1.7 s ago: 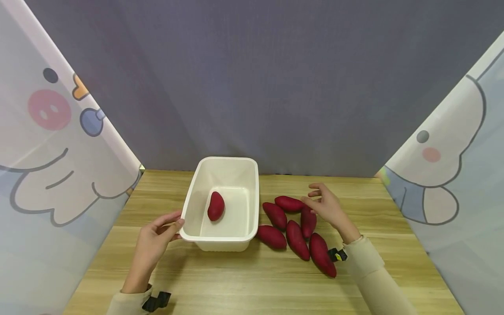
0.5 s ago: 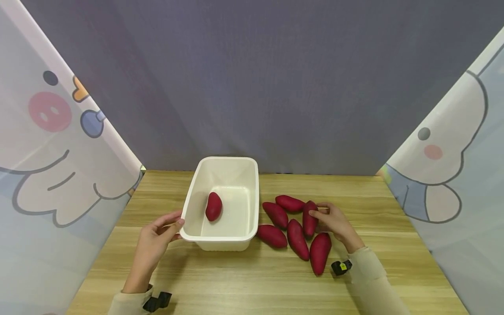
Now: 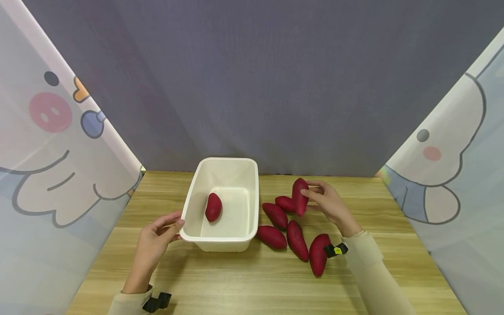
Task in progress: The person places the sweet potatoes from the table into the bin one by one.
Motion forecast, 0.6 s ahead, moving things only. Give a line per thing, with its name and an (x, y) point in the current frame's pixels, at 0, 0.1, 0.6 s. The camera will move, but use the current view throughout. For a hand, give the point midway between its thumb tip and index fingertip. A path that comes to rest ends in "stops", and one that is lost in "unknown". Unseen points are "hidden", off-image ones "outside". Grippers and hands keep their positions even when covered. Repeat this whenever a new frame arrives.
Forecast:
red sweet potato: (300, 197) (293, 190) (247, 164)
right hand: (306, 188) (299, 180) (249, 154)

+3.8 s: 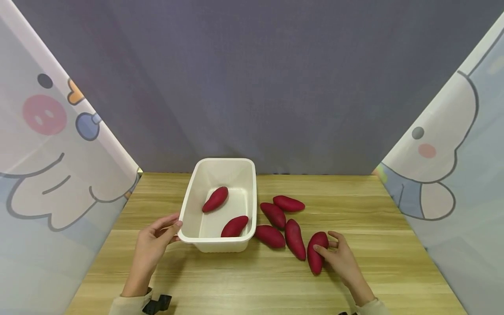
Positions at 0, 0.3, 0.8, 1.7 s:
red sweet potato: (317, 252) (317, 248) (301, 217) (219, 165)
right hand: (325, 244) (325, 239) (307, 206) (219, 154)

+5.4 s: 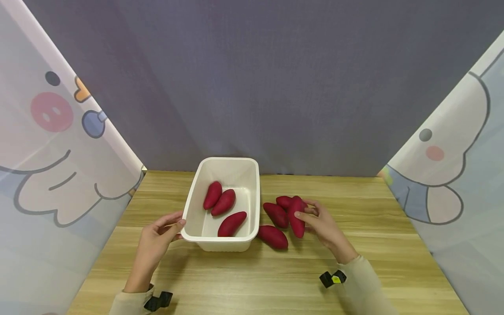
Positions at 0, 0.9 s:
red sweet potato: (297, 216) (231, 158)
right hand: (301, 210) (233, 147)

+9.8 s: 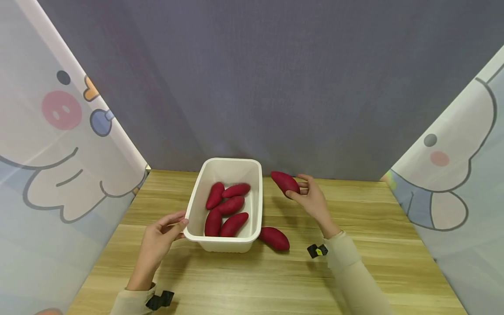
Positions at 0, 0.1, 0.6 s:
red sweet potato: (286, 184) (286, 175) (250, 149)
right hand: (293, 185) (293, 177) (256, 147)

